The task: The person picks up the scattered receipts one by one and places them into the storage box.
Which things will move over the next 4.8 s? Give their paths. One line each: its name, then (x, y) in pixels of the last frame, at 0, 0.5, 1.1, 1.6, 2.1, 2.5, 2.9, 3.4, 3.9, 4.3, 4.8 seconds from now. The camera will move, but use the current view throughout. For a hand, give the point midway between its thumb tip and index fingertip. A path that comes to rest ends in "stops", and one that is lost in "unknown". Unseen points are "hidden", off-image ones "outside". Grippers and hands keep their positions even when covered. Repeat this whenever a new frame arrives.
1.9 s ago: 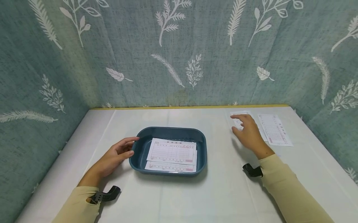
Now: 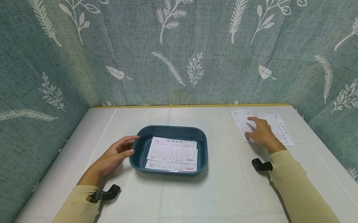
white paper receipt: (245, 126) (245, 126) (244, 125) (243, 124) (242, 122) (241, 121) (239, 121) (237, 120) (234, 119) (232, 119) (229, 119)
right hand: (242, 125) (244, 125) (244, 126) (245, 125) (247, 122) (247, 120) (246, 118) (244, 119) (242, 118) (240, 117) (238, 116)

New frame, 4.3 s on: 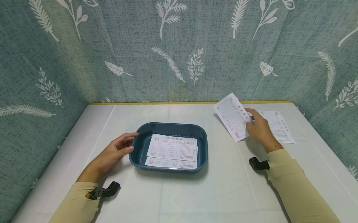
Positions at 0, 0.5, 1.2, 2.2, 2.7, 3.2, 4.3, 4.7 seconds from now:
white paper receipt: (233, 117) (230, 117) (228, 117) (226, 118) (223, 117) (220, 117) (215, 120) (211, 122)
right hand: (241, 115) (238, 113) (236, 112) (233, 111) (230, 111) (228, 110) (224, 115) (221, 117)

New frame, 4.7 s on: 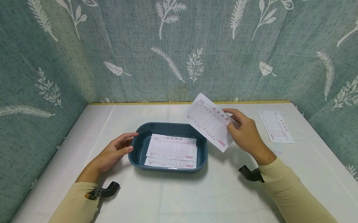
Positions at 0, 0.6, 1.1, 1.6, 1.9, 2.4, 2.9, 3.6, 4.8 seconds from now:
white paper receipt: (211, 122) (204, 127) (198, 131) (189, 135) (184, 137) (178, 143) (171, 147) (173, 152) (172, 155)
right hand: (221, 117) (214, 121) (208, 125) (199, 129) (193, 129) (186, 131) (180, 135) (178, 140) (178, 145)

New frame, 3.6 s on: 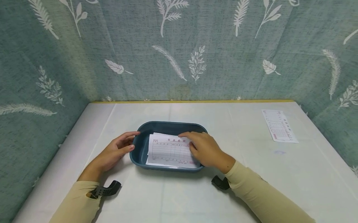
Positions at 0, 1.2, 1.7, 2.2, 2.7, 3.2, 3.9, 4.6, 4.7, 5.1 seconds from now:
right hand: (180, 139) (180, 144) (180, 145) (180, 146) (182, 146) (181, 146) (181, 145) (197, 134) (201, 134) (212, 129)

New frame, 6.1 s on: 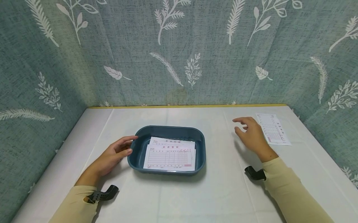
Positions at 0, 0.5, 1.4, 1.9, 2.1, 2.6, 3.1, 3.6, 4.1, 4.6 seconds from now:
white paper receipt: (274, 129) (274, 129) (274, 129) (274, 129) (274, 129) (271, 127) (270, 124) (267, 119) (259, 116) (249, 116)
right hand: (230, 124) (241, 121) (257, 121) (264, 124) (264, 126) (265, 129) (267, 128) (266, 122) (259, 118) (249, 116)

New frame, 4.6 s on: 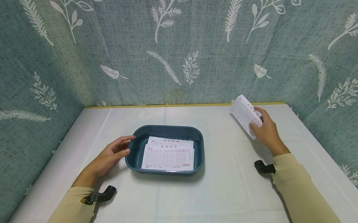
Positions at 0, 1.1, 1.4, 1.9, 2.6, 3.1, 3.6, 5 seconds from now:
white paper receipt: (247, 115) (233, 112) (230, 111) (226, 113) (218, 116) (211, 121) (197, 132) (169, 154)
right hand: (248, 115) (236, 113) (234, 113) (232, 114) (227, 116) (220, 122) (206, 129) (176, 146)

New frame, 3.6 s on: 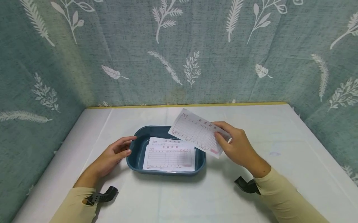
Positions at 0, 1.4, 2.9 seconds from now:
white paper receipt: (199, 133) (171, 154) (169, 158)
left hand: (130, 144) (130, 144) (125, 132)
right hand: (208, 130) (177, 147) (208, 133)

